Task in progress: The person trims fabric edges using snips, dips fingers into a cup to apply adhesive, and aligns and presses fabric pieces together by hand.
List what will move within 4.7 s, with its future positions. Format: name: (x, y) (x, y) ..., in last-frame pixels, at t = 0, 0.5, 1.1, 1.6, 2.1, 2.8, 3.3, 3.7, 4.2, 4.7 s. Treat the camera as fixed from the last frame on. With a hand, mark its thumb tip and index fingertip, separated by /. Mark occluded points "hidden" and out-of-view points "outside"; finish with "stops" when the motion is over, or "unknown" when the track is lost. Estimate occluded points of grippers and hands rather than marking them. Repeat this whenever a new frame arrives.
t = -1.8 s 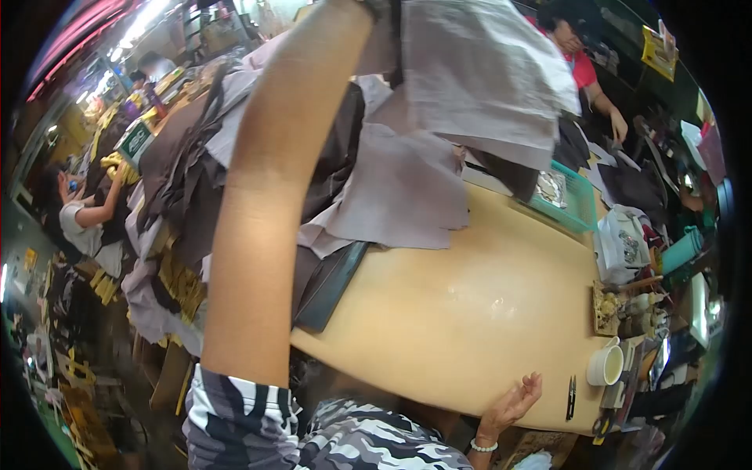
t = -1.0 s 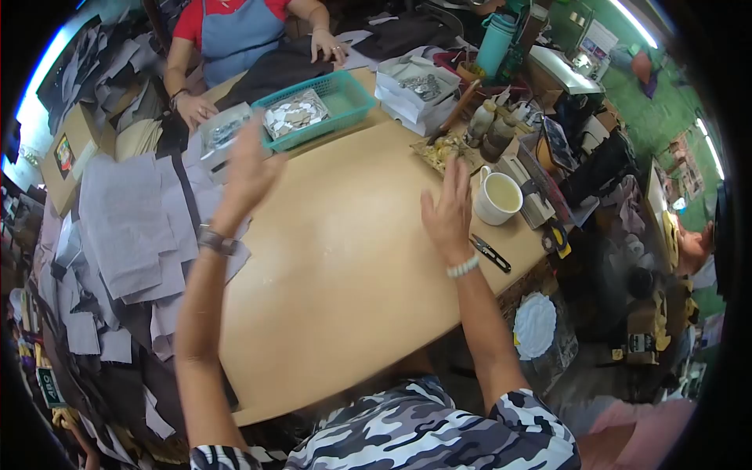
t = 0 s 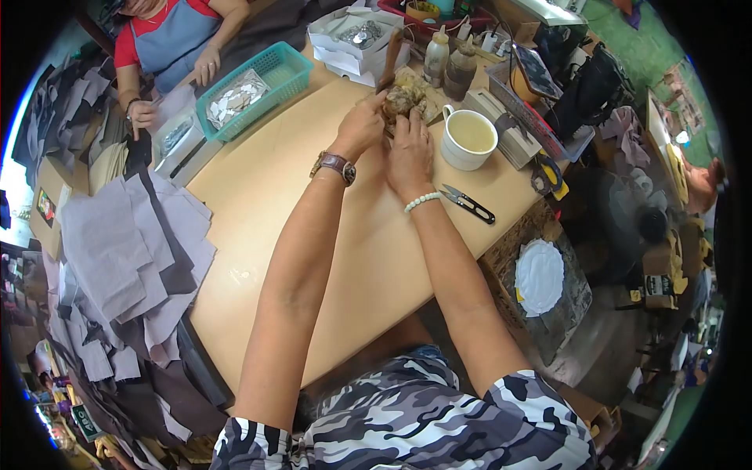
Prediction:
left hand: (379, 112)/(380, 89) (368, 115)/(379, 95) (372, 113)/(380, 94) (375, 117)/(379, 96) (374, 118)/(381, 96) (368, 127)/(373, 102) (367, 120)/(373, 103) (380, 121)/(375, 110) (342, 108)/(336, 96) (73, 333)/(67, 331)
right hand: (384, 140)/(400, 117) (378, 132)/(390, 94) (400, 125)/(418, 96) (388, 145)/(401, 110) (382, 141)/(380, 118) (403, 103)/(390, 98) (395, 117)/(420, 84) (401, 145)/(404, 108) (365, 222)/(359, 177) (345, 290)/(343, 253)

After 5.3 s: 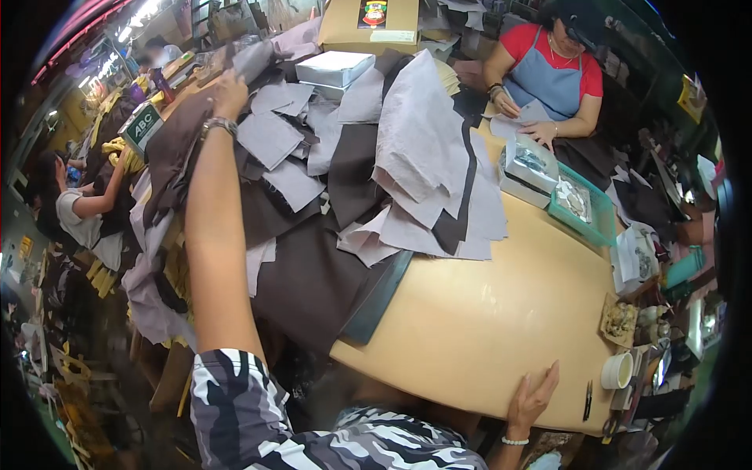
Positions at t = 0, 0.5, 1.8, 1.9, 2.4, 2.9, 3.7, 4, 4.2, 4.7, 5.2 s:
dark brown garment with lavender end strips: (182, 141) (192, 129) (471, 288) (472, 285) (528, 319) (528, 288) (554, 255) (554, 255) (554, 255) (546, 253) (548, 259)
black thread snips: (587, 401) (587, 401) (587, 401) (587, 401) (587, 401) (587, 401) (587, 401) (588, 397) (566, 399) (538, 390) (531, 404)
left hand: (241, 77)/(235, 70) (259, 97)/(255, 90) (506, 384)/(516, 354) (506, 381)/(514, 355) (514, 420)/(511, 414) (501, 258)/(510, 244) (521, 397)/(524, 372) (512, 390)/(509, 384) (511, 391)/(510, 385) (519, 383)/(517, 378) (510, 386)/(506, 384)
right hand: (531, 377)/(557, 361) (530, 380)/(557, 364) (561, 369)/(579, 365) (555, 352)/(579, 348) (640, 350)/(663, 318) (565, 449)/(590, 409) (573, 400)/(590, 377) (584, 401)/(600, 391) (568, 404)/(588, 386) (535, 391)/(559, 374) (524, 406)/(554, 383)

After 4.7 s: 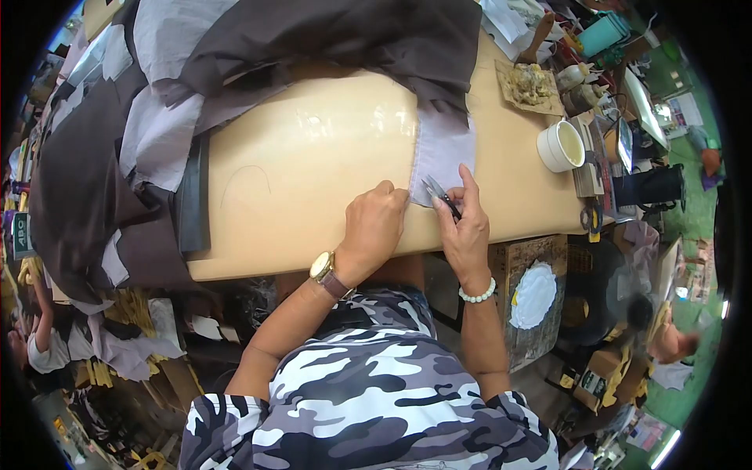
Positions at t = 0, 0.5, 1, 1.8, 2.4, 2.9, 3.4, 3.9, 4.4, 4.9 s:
dark brown garment with lavender end strips: (329, 33) (331, 36) (329, 42) (334, 46) stops
black thread snips: (443, 199) (438, 220) (420, 219) (414, 219) (414, 205) (426, 209) (426, 214) (458, 199) (493, 174) (468, 179)
left hand: (406, 201)/(402, 194) (391, 209)/(388, 209) (385, 209)/(382, 211) (387, 216)/(383, 217) (387, 219)/(382, 218) (384, 223)/(380, 221) (383, 225)/(381, 225) (362, 249)/(360, 253) (251, 285)/(246, 284) (353, 213)/(347, 203)
right hand: (438, 202)/(462, 168) (431, 227)/(454, 181) (424, 230)/(430, 191) (410, 225)/(422, 188) (412, 213)/(429, 170) (419, 212)/(444, 175) (419, 219)/(451, 175) (447, 198)/(487, 168) (484, 177)/(523, 158) (459, 179)/(492, 149)

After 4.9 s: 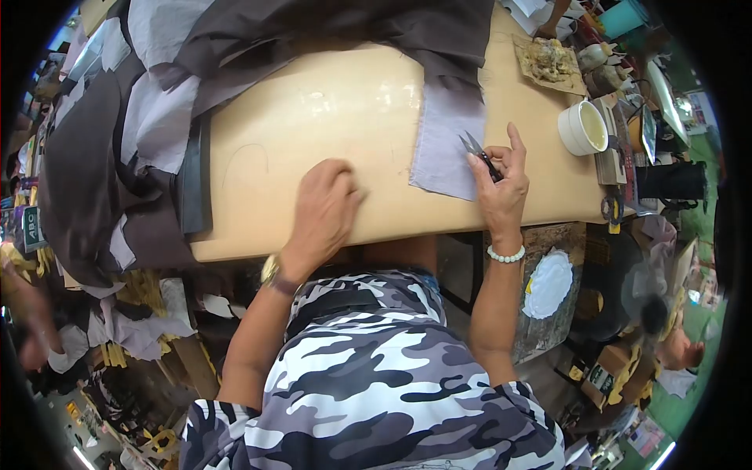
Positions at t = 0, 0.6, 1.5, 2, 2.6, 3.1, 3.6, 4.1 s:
dark brown garment with lavender end strips: (335, 19) (335, 19) (265, 12) (253, 26) (270, 30) (279, 29) (284, 35) (293, 28)
black thread snips: (482, 157) (484, 154) (487, 141) (255, 184) (253, 178) (276, 235) (270, 228) (453, 167)
left hand: (357, 192)/(351, 181) (196, 228)/(179, 216) (204, 235)/(201, 222) (252, 268)/(247, 257) (259, 229)/(255, 221) (241, 224)/(243, 226) (241, 225)/(245, 227) (173, 256)/(170, 256)
right hand: (472, 157)/(508, 126) (475, 155)/(507, 125) (477, 147)/(508, 115) (242, 196)/(236, 144) (243, 186)/(251, 140) (274, 247)/(257, 206) (269, 241)/(251, 202) (427, 158)/(470, 131)

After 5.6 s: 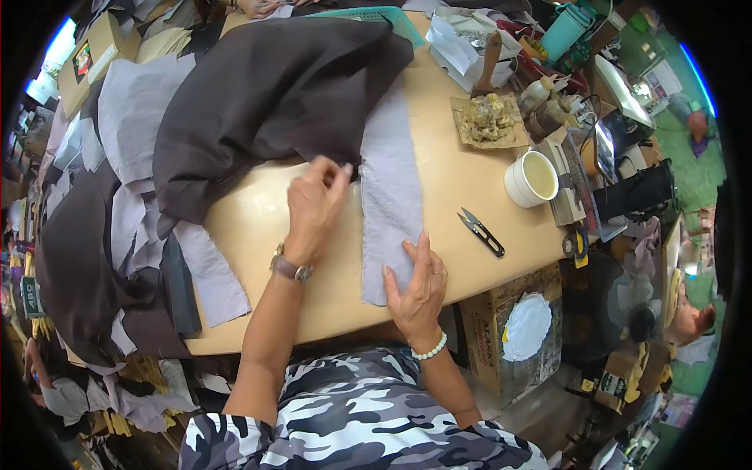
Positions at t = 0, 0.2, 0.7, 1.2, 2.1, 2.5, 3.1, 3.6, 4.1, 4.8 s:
dark brown garment with lavender end strips: (282, 94) (285, 89) (295, 95) (286, 92) (278, 99) (270, 113) (265, 124) (264, 125) (271, 116) (278, 110)
left hand: (345, 170)/(337, 173) (377, 171)/(369, 174) (361, 148)/(362, 147) (361, 150)/(364, 146) (360, 177)/(359, 146) (344, 157)/(351, 144) stops
right hand: (390, 270)/(426, 231) (389, 271)/(425, 232) (476, 223)/(509, 191) (521, 183)/(549, 176) (400, 185)/(378, 165) (391, 186)/(368, 170) (386, 180)/(365, 171) (387, 226)/(367, 211) (530, 200)/(516, 171) (560, 212)/(550, 191)

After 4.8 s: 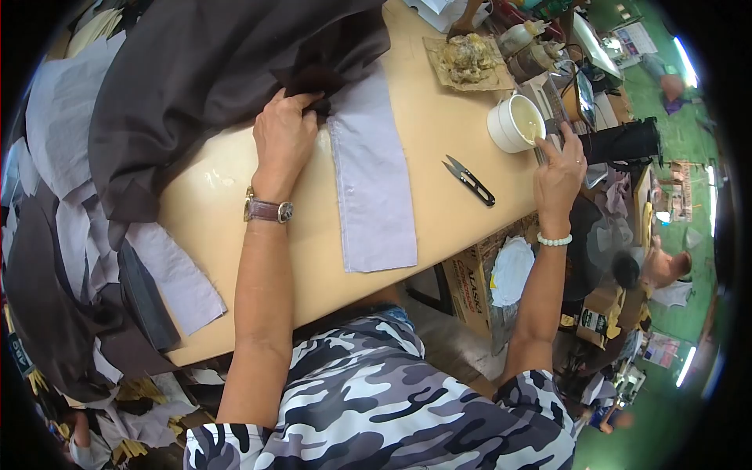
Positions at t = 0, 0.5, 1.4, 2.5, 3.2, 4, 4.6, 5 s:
dark brown garment with lavender end strips: (223, 65) (216, 78) (202, 89) (198, 83) (214, 75) (236, 38) stops
left hand: (305, 109)/(316, 92) (309, 111)/(318, 94) (308, 109)/(317, 94) (309, 108)/(317, 94) (318, 111)/(317, 94) (334, 117)/(338, 74) (210, 304)/(190, 293) (205, 296)/(188, 290)
right hand: (552, 159)/(540, 137) (382, 163)/(353, 158) (374, 228)/(348, 219) (368, 256)/(356, 229) (367, 289)/(352, 264) (447, 217)/(468, 185) (531, 155)/(555, 138) (533, 132)/(550, 126)

